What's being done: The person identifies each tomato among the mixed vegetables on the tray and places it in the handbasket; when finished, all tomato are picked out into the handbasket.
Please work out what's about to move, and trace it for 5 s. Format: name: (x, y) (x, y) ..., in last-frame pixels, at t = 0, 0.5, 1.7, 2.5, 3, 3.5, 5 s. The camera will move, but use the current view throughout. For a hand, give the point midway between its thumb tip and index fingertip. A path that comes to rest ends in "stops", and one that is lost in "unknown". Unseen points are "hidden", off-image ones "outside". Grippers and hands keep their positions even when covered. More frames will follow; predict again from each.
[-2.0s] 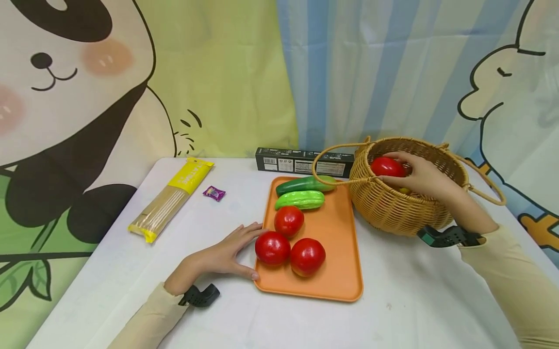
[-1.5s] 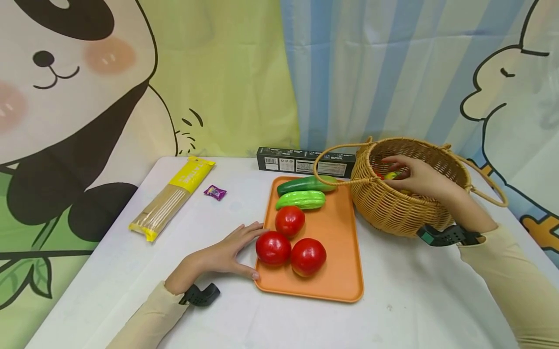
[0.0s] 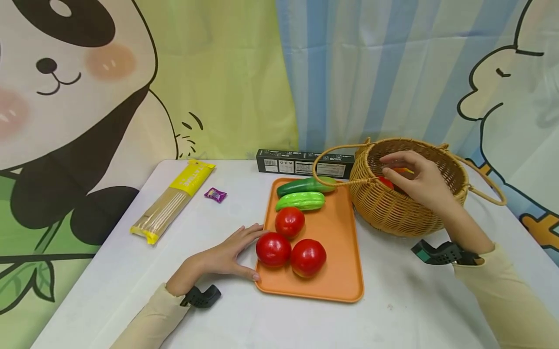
red tomato with yellow-green top: (308, 258) (308, 258) (308, 258) (308, 258) (312, 262) (315, 262) (333, 238)
right hand: (382, 166) (374, 169) (337, 203) (311, 240) (308, 261) (306, 269) (320, 243)

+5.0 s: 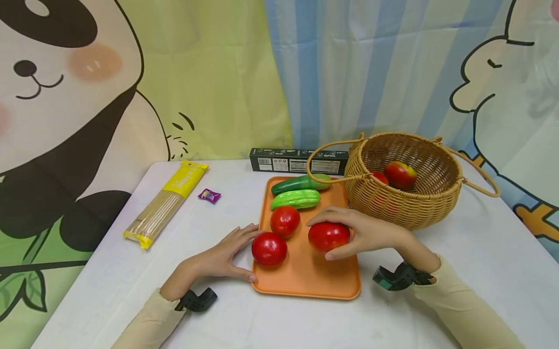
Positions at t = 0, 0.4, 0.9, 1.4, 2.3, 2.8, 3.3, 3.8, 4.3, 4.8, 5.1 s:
red tomato with yellow-green top: (328, 237) (333, 232) (343, 221) (351, 203) (375, 177) (383, 173) (400, 164) (399, 166) (398, 172) (410, 182) (413, 185)
right hand: (316, 242) (320, 237) (328, 223) (339, 198) (367, 174) (376, 171) (393, 160) (394, 163) (392, 169) stops

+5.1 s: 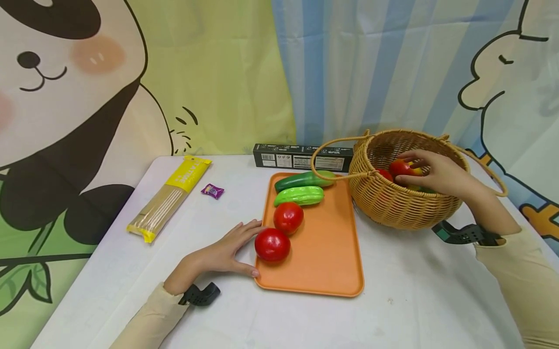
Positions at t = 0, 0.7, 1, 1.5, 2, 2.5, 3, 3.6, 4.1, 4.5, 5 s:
red tomato: (288, 218) (288, 218) (288, 218) (288, 218) (288, 218) (288, 218) (288, 218) (288, 218) (290, 221) (300, 226) (305, 230)
right hand: (396, 168) (396, 160) (393, 155) (383, 158) (369, 158) (342, 165) (319, 181) (294, 215) (289, 230) (291, 228) (295, 236)

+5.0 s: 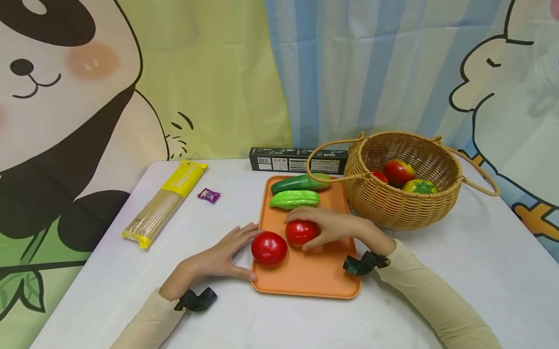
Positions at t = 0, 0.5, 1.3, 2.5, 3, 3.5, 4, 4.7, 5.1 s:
red tomato: (301, 233) (304, 234) (305, 224) (322, 208) (325, 199) (340, 189) (356, 175) (381, 157) (385, 161)
right hand: (292, 238) (292, 238) (293, 229) (307, 211) (314, 202) (330, 190) (347, 177) (373, 155) (379, 158)

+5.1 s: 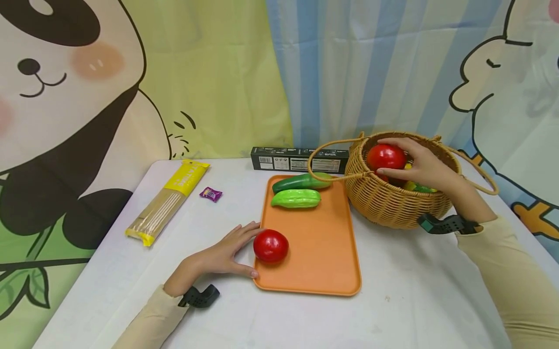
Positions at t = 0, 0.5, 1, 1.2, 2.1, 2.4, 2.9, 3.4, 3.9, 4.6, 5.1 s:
red tomato: (385, 160) (382, 168) (376, 173) stops
right hand: (380, 158) (376, 167) (375, 168) (376, 168) (374, 168) (373, 170) (364, 177) (342, 188) (313, 195) (281, 217) (271, 235)

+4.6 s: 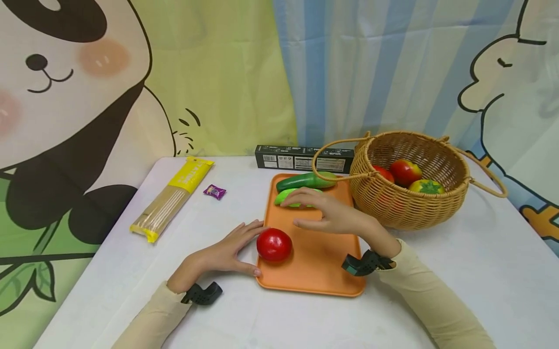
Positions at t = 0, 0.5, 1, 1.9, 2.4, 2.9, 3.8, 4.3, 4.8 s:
deep red tomato: (274, 245) (274, 245) (277, 244) (282, 246) (285, 241) (291, 235) (302, 219) (315, 209) (333, 195)
right hand: (285, 216) (274, 234) (269, 245) (272, 254) (273, 247) (279, 238) (290, 225) (303, 213) (323, 197)

